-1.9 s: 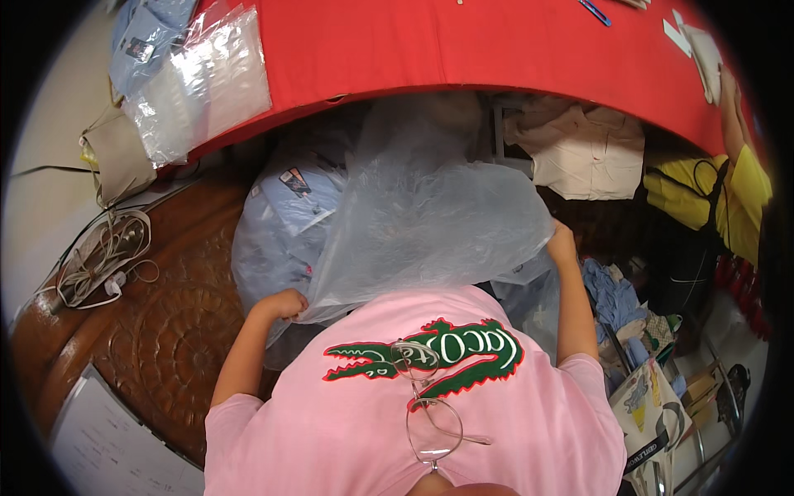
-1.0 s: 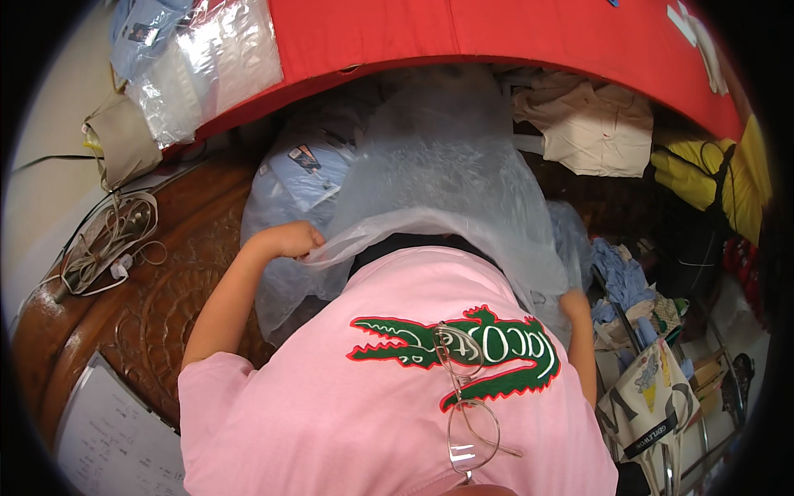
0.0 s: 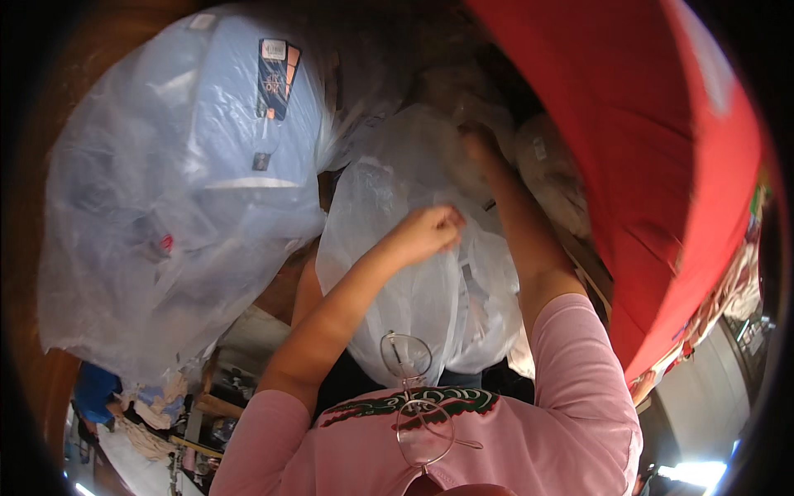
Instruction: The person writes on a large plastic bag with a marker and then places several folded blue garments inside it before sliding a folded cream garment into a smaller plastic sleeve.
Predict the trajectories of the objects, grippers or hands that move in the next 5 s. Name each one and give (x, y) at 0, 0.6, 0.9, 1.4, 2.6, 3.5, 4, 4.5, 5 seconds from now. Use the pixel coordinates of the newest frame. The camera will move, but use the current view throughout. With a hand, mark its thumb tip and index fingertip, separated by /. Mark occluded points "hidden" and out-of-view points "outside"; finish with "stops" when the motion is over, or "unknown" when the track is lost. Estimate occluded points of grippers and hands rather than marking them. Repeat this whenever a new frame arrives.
large translucent plastic bag: (416, 254) (401, 244) (407, 241) (422, 251) (432, 217) (450, 186) (451, 178) (447, 171) (453, 166)
left hand: (453, 237)/(459, 232) (420, 220)/(422, 205) (431, 178)/(428, 165) (426, 160)/(423, 155) (478, 176)/(488, 130) (513, 125)/(499, 116) (493, 114)/(489, 105) (499, 116)/(501, 108) (499, 100)/(499, 94)
right hand: (459, 126)/(460, 131) (448, 121)/(458, 107) (446, 119)/(444, 117) (470, 163)/(474, 149) (514, 122)/(500, 128) (538, 75)/(546, 73) (509, 105)/(508, 94) (501, 116)/(494, 117) (515, 101)/(510, 91)

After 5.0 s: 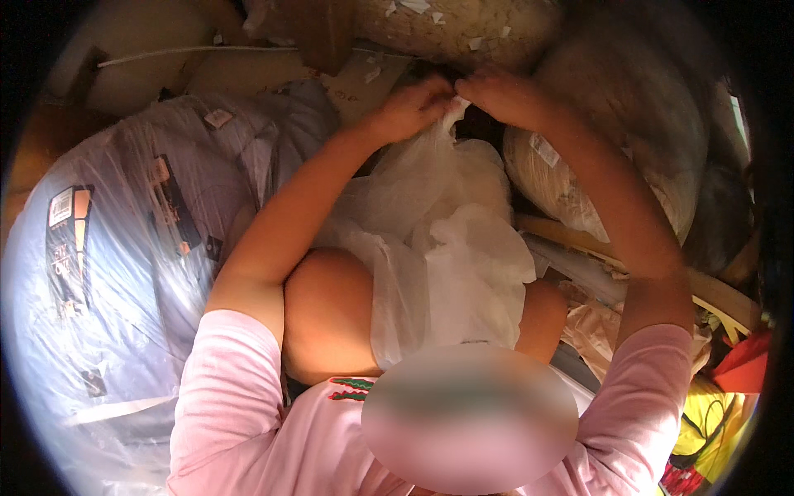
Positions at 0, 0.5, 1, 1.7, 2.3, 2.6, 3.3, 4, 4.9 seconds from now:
large translucent plastic bag: (440, 242) (432, 242) (437, 245) (439, 248) (427, 231) (427, 237) (432, 244) (430, 244) (437, 259)
left hand: (453, 113)/(450, 107) (418, 115)/(439, 110) (430, 147)/(427, 145) (421, 118)/(411, 117) (402, 115)/(396, 120) (398, 120)/(397, 126) (396, 122)/(384, 126) (396, 123)/(400, 113) (406, 141)/(402, 143)
right hand: (475, 105)/(462, 97) (446, 91)/(445, 94) (435, 138)/(431, 135) (442, 122)/(434, 117) (417, 112)/(410, 108) (403, 119)/(401, 112) (404, 121)/(399, 115) (401, 122)/(404, 111) (408, 148)/(406, 119)

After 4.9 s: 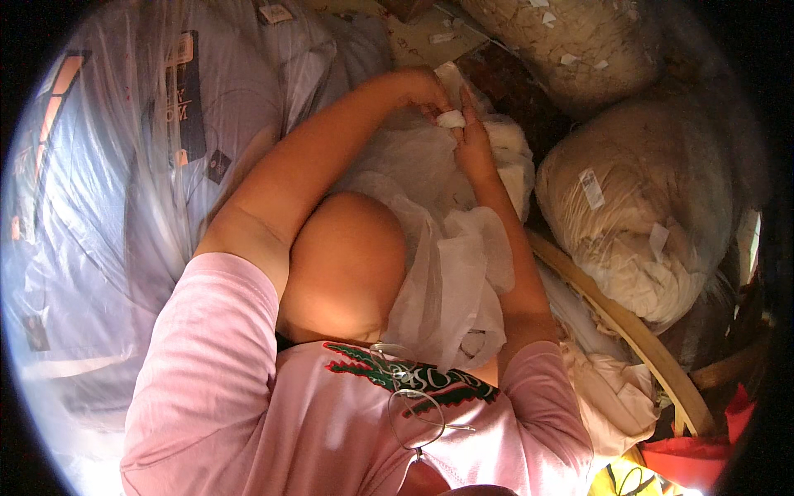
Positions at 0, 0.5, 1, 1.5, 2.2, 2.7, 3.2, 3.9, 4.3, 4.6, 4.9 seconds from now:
large translucent plastic bag: (440, 242) (441, 242) (456, 229) (458, 233) (462, 241) (456, 257) (429, 253) (435, 245) (431, 236) (430, 245) (431, 248)
left hand: (455, 113)/(448, 114) (456, 108)/(441, 103) (484, 73)/(507, 62) (511, 161)/(522, 87) (512, 145)/(500, 138) (487, 139)/(493, 134) (476, 131)/(465, 140) (462, 143)/(471, 132) (458, 136)/(475, 135) (468, 153)/(478, 141) (482, 154)/(469, 152)
right hand: (452, 121)/(462, 91) (458, 123)/(464, 118) (482, 94)/(477, 88) (569, 84)/(559, 86) (521, 121)/(510, 102) (498, 134)/(498, 151) (424, 140)/(418, 142) (446, 78)/(438, 73) (516, 101)/(517, 110) (505, 144)/(496, 146) (491, 143)/(486, 144)

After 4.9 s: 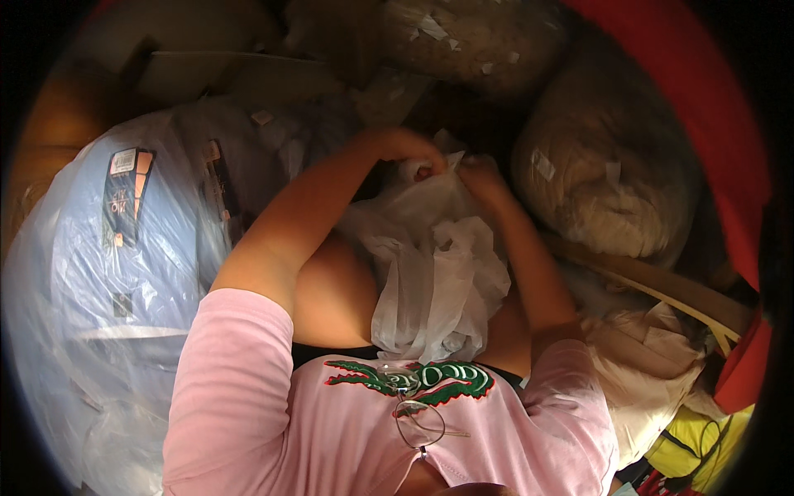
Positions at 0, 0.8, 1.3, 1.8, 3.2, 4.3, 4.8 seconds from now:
large translucent plastic bag: (432, 267) (420, 254) (422, 270) (431, 264) (420, 243) stops
left hand: (441, 175)/(433, 178) (424, 151)/(415, 149) (420, 184)/(434, 182) (437, 175)/(442, 152) (409, 134)/(404, 119) (417, 130)/(405, 109) (410, 126)/(399, 106)
right hand: (458, 167)/(457, 170) (494, 108)/(485, 100) (413, 152)/(395, 139) (462, 163)/(460, 158) (431, 136)/(426, 128) (433, 126)/(428, 122) (413, 132)/(414, 112)

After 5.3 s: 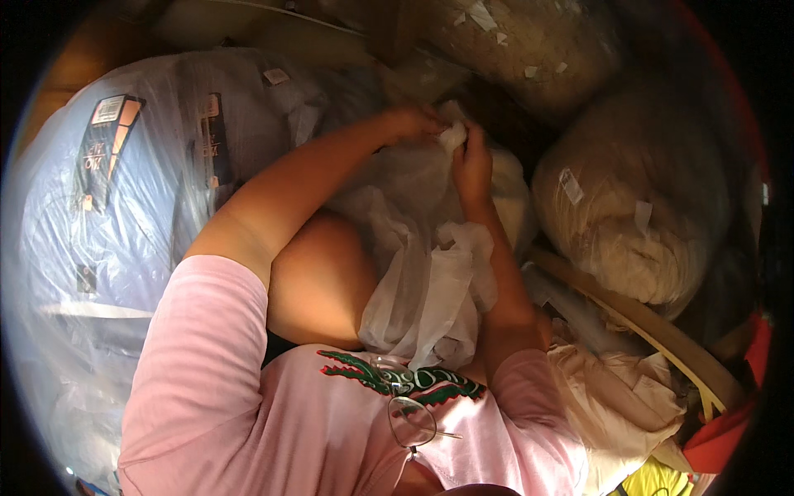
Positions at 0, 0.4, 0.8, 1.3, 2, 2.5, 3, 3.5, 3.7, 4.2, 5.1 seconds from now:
large translucent plastic bag: (424, 254) (429, 259) (436, 255) (429, 261) (424, 256) (427, 258) (425, 259) (424, 252) (409, 277) (431, 320) outside
left hand: (447, 133)/(445, 130) (448, 140)/(445, 132) (458, 133)/(453, 127) (460, 141)/(452, 136) (460, 142)/(451, 131) (458, 137)/(454, 125) (465, 135)/(456, 137) (451, 103)/(445, 114) (446, 116)/(433, 118) (397, 350)/(387, 334) (55, 275)/(54, 240)
right hand: (459, 142)/(462, 122) (460, 144)/(464, 121) (458, 151)/(465, 122) (468, 146)/(466, 128) (439, 140)/(451, 135) (442, 144)/(451, 135) (445, 147)/(459, 131) (513, 242)/(496, 207) (450, 327)/(458, 296) (557, 382)/(566, 360) outside/(634, 491)

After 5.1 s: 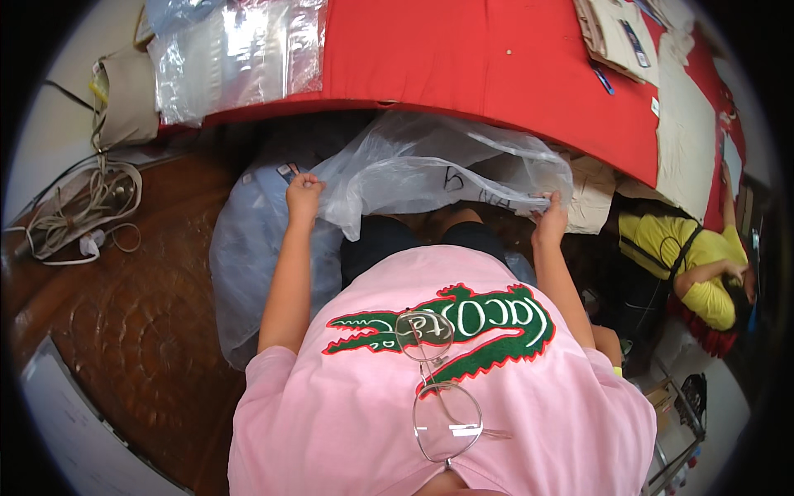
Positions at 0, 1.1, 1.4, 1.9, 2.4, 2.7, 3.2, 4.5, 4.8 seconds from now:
large translucent plastic bag: (440, 174) (504, 177) (466, 169) (401, 152) (379, 151) (374, 154) (457, 201) (398, 158) (409, 159)
folded blue garment in plastic sleeve: (180, 11) (180, 11) (180, 11) (180, 11) outside outside (421, 174) (360, 192) (360, 192)
left hand: (324, 186)/(319, 183) (381, 199)/(388, 174) (356, 185)/(343, 133) (335, 185)/(320, 137) (338, 187)/(333, 157) (335, 186)/(318, 149) (350, 181)/(347, 132) (346, 207)/(342, 163) (344, 201)/(341, 162)
right hand: (556, 193)/(547, 193) (606, 193)/(599, 195) (555, 172)/(562, 159) (354, 31)/(354, 45) outside outside (481, 171)/(484, 164) outside outside

